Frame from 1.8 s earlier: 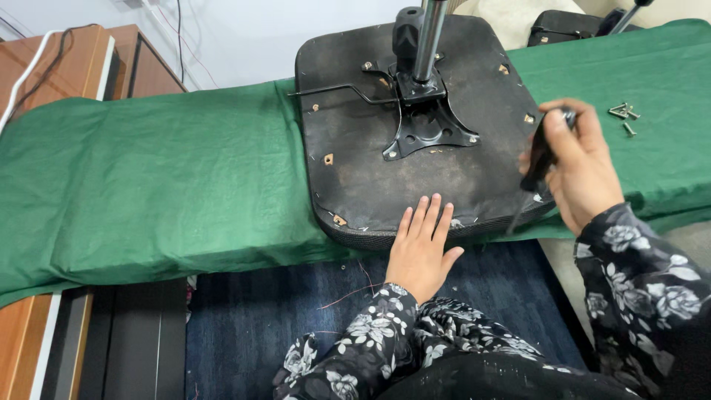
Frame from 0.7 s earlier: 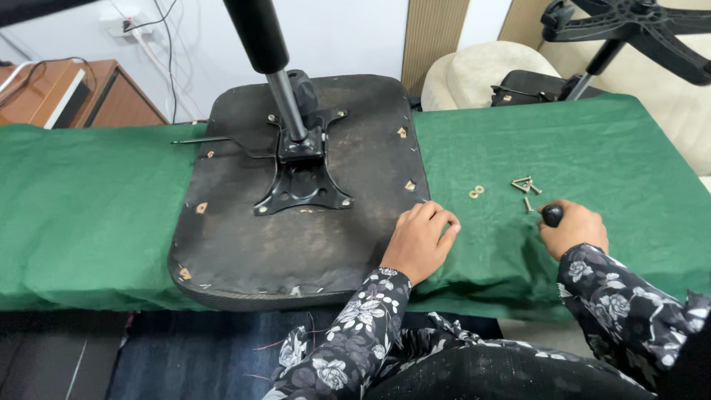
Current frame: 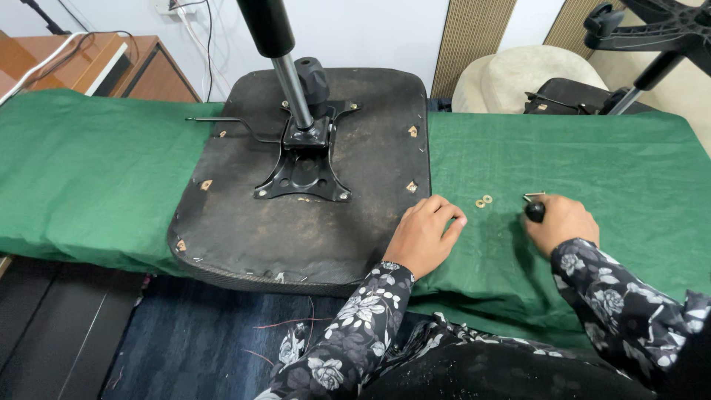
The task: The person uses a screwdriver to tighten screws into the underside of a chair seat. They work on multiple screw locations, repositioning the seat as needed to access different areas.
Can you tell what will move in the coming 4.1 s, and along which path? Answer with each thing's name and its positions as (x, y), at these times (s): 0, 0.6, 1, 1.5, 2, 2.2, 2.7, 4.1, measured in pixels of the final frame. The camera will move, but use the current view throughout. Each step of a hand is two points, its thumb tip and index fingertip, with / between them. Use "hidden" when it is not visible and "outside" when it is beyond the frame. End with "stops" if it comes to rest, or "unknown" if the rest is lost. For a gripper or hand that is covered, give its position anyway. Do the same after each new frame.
black-handled screwdriver: (535, 212) (500, 199) (494, 198) (486, 170) (482, 177) (479, 173) (491, 165) (490, 123)
silver screw: (577, 169) (443, 165) (438, 160) (443, 160) (430, 150) (426, 153) (378, 153) (399, 151)
left hand: (461, 221)/(458, 218) (453, 197)/(446, 155) (446, 175)/(450, 151) (446, 166)/(444, 162) (437, 162)/(444, 145) (432, 170)/(437, 154) (394, 164)/(389, 158) (407, 157)/(406, 155)
right hand: (525, 218)/(530, 206) (461, 163)/(461, 161) (454, 168)/(455, 165) (455, 171)/(456, 163) (440, 171)/(449, 165) (442, 169)/(450, 161) (467, 145)/(471, 116) (485, 118)/(502, 84)

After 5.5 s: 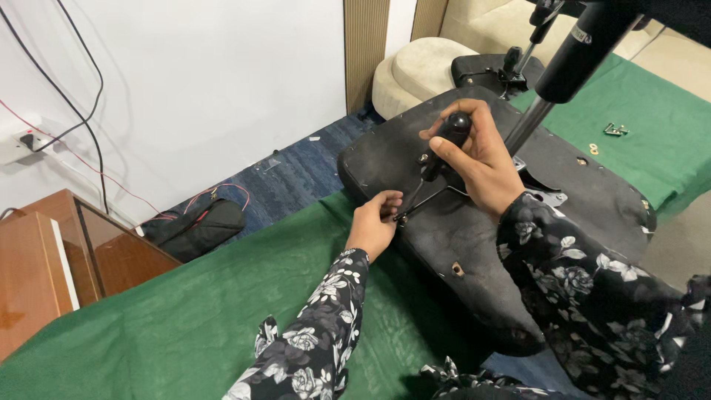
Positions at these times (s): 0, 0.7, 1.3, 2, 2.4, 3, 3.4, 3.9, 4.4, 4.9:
left hand: (392, 218)/(399, 193) (400, 211)/(403, 203) (402, 217)/(405, 203) (404, 210)/(401, 200) (408, 211)/(404, 203) (403, 214)/(402, 204) stops
right hand: (436, 143)/(444, 115) (437, 141)/(443, 115) (434, 151)/(441, 123) (447, 162)/(445, 116) (457, 150)/(464, 114) (474, 153)/(467, 115) (466, 148)/(458, 109) (465, 149)/(465, 112) (449, 149)/(461, 113) (455, 141)/(460, 114)

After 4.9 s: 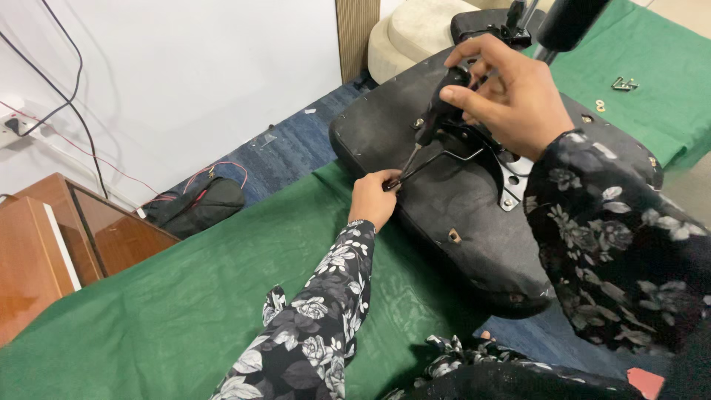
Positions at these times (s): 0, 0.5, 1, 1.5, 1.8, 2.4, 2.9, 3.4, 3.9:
black-handled screwdriver: (431, 123) (428, 126) (429, 122) (435, 123) (427, 123) (418, 122) (423, 121) (412, 121) (414, 121)
left hand: (398, 184)/(401, 172) (397, 185)/(398, 173) (386, 191)/(400, 169) (448, 137)/(421, 125) (438, 138)/(427, 92) (435, 128)/(415, 100) (427, 131)/(409, 112) (426, 127)/(398, 109) (431, 130)/(401, 116)
right hand: (452, 99)/(457, 67) (437, 101)/(448, 73) (443, 91)/(454, 64) (442, 105)/(443, 76) (434, 110)/(449, 80) (420, 110)/(431, 75) (422, 110)/(429, 72) (418, 107)/(422, 75) (417, 111)/(414, 68)

